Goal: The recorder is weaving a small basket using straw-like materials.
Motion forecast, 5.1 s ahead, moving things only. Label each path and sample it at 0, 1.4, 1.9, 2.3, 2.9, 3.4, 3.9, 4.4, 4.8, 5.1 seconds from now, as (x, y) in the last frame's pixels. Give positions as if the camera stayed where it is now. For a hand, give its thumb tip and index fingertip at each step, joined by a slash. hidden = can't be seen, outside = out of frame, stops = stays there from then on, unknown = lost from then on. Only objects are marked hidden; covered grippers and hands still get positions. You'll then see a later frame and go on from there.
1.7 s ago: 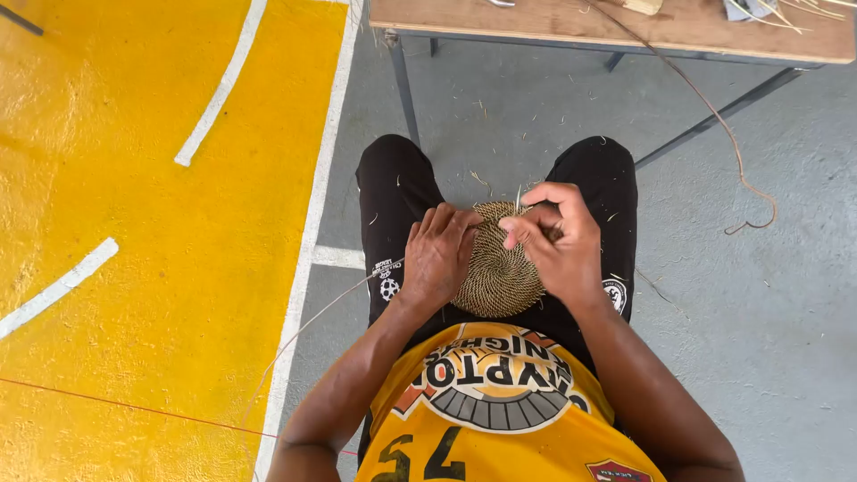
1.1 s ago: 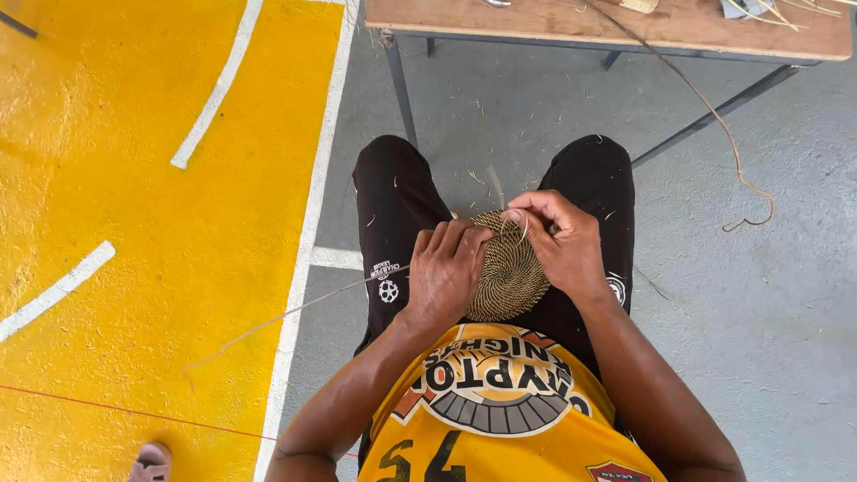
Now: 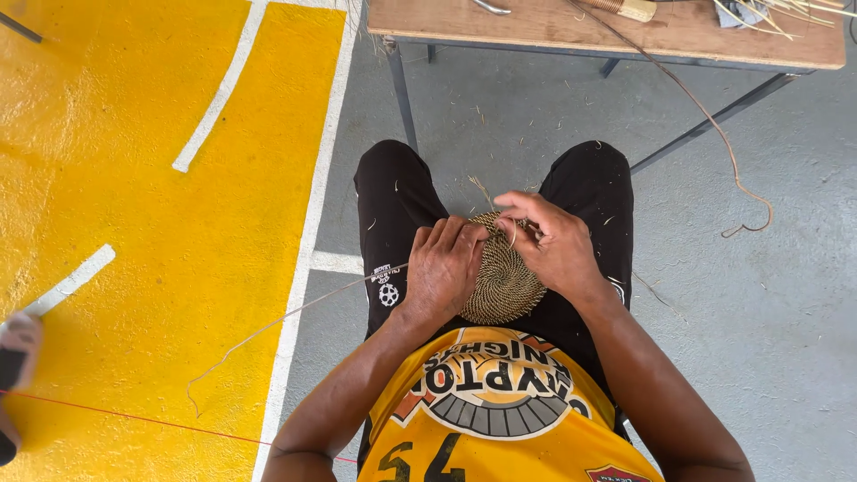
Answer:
right hand: (500, 225)/(502, 198) (512, 235)/(510, 227) (500, 256)/(499, 245) (496, 240)/(500, 233) (496, 276)/(495, 262) (491, 279)/(480, 268) (514, 206)/(507, 193) (515, 204)/(513, 194) (514, 209)/(509, 199) (508, 220)/(506, 208)

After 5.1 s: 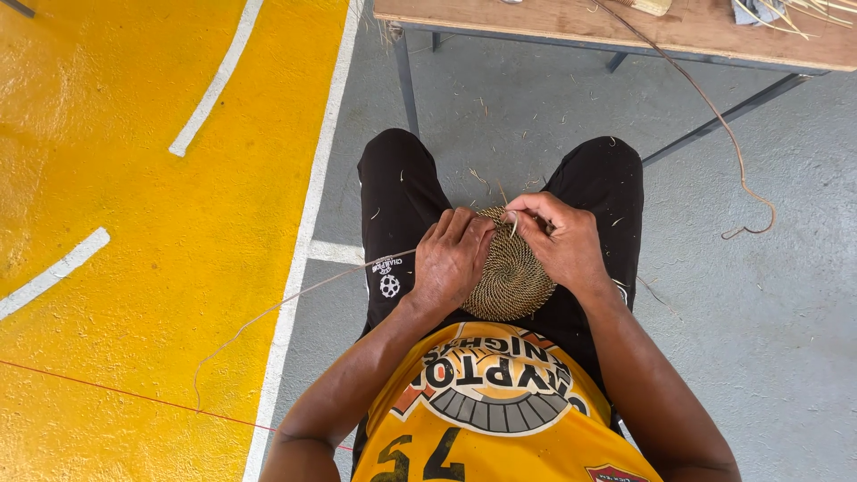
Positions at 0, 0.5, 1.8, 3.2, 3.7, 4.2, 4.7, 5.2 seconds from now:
left hand: (492, 233)/(487, 226) (491, 226)/(488, 219) (492, 230)/(484, 226) (492, 236)/(496, 224) (494, 232)/(502, 219) stops
right hand: (513, 217)/(511, 206) (516, 234)/(513, 223) (505, 246)/(500, 245) (517, 219)/(514, 208) (515, 239)/(516, 231) (498, 273)/(507, 270) (505, 240)/(513, 236) (532, 224)/(539, 212)

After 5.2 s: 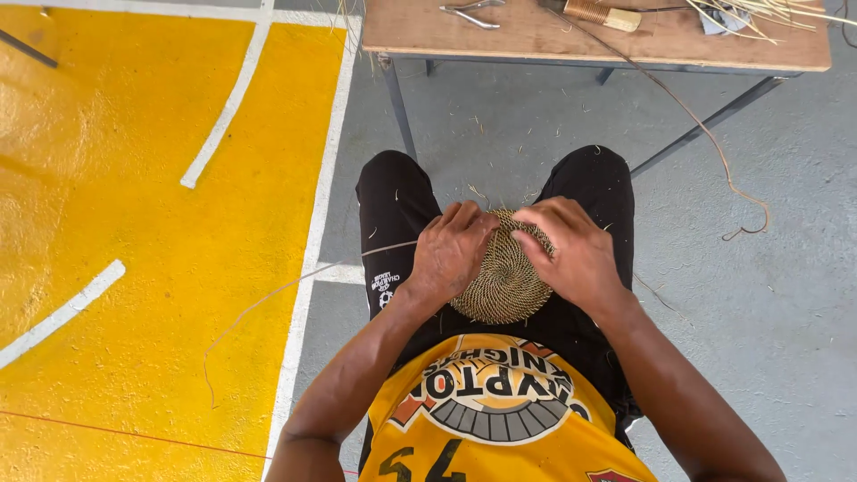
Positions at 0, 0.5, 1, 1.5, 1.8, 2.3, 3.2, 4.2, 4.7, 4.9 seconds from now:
left hand: (489, 232)/(492, 223) (478, 246)/(460, 241) (478, 243)/(461, 242) (481, 247)/(464, 245) (477, 246)/(468, 240) (460, 244)/(448, 241) (463, 258)/(450, 264) (475, 247)/(464, 236) (489, 234)/(481, 224) (488, 232)/(491, 219)
right hand: (517, 228)/(523, 215) (516, 238)/(525, 235) (512, 242)/(518, 235) (509, 242)/(523, 240) (509, 237)/(528, 237) (506, 236)/(530, 231) (505, 236)/(519, 233) (536, 246)/(542, 239) (527, 245)/(535, 242) (506, 246)/(516, 233)

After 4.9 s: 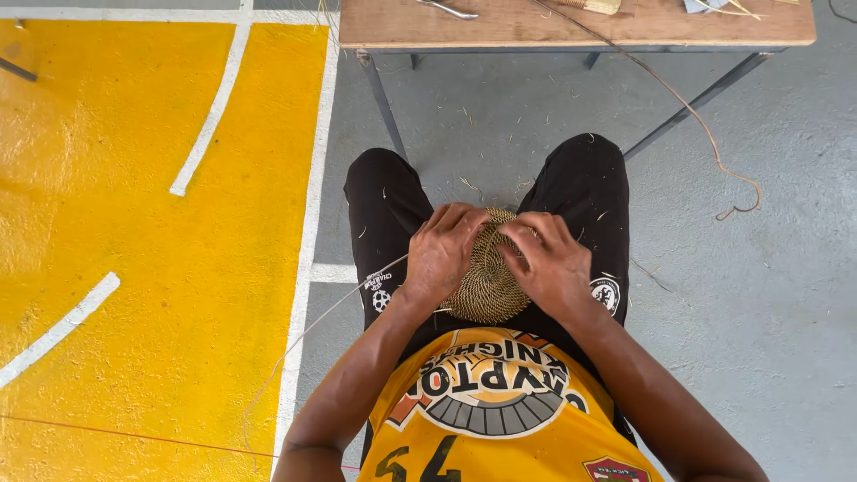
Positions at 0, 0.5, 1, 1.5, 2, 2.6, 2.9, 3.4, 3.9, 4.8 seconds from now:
right hand: (501, 241)/(509, 227) (485, 255)/(493, 241) (500, 225)/(504, 217) (504, 202)/(498, 190) (503, 211)/(497, 199) (502, 218)/(497, 208) (496, 222)/(494, 216) (489, 237)/(490, 228) (498, 258)/(507, 243) (498, 213)/(488, 201)

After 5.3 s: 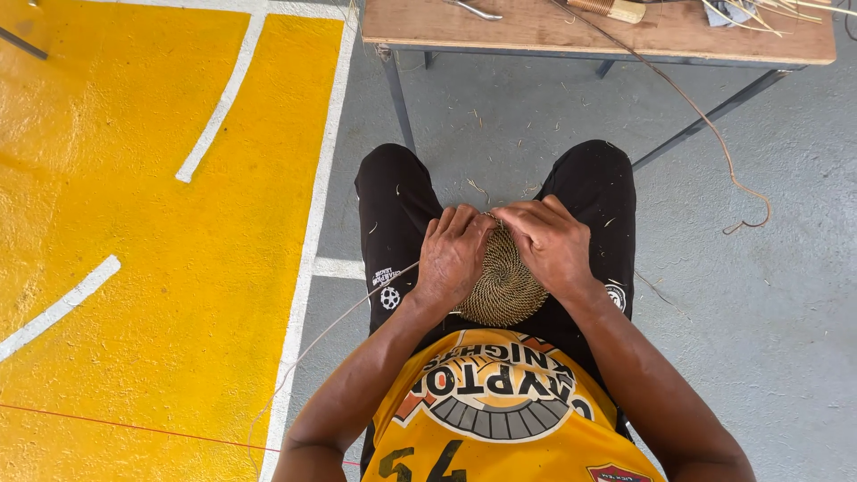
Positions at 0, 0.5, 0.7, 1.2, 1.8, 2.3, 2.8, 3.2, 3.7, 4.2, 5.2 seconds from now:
left hand: (486, 232)/(489, 224) (491, 235)/(491, 218) (492, 235)/(493, 217) (489, 236)/(506, 207) (485, 234)/(500, 211) (496, 237)/(502, 209) (493, 236)/(488, 231) (489, 231)/(483, 226) (481, 241)/(465, 243) (482, 238)/(464, 239) (493, 236)/(483, 232)
right hand: (507, 222)/(499, 210) (514, 219)/(512, 210) (514, 220)/(513, 211) (512, 228)/(508, 219) (501, 238)/(506, 232) (527, 262)/(526, 259) (514, 245)/(513, 239) (531, 220)/(531, 212) (516, 238)/(527, 238) (516, 245)/(520, 231) (511, 228)/(511, 225)

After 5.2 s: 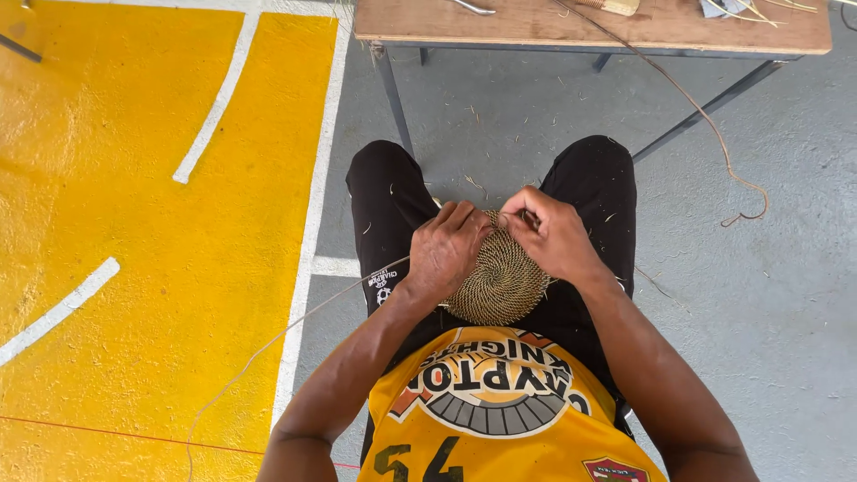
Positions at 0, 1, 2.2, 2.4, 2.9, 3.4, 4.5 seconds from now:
left hand: (490, 230)/(480, 225) (481, 229)/(475, 222) (484, 230)/(476, 225) (485, 230)/(477, 227) (476, 230)/(474, 221) (480, 227)/(476, 220) (473, 238)/(468, 222)
right hand: (508, 221)/(508, 218) (496, 223)/(492, 212) (496, 223)/(491, 217) (496, 225)/(491, 223) (487, 235)/(493, 229) (492, 242)/(497, 228) (486, 236)/(495, 226)

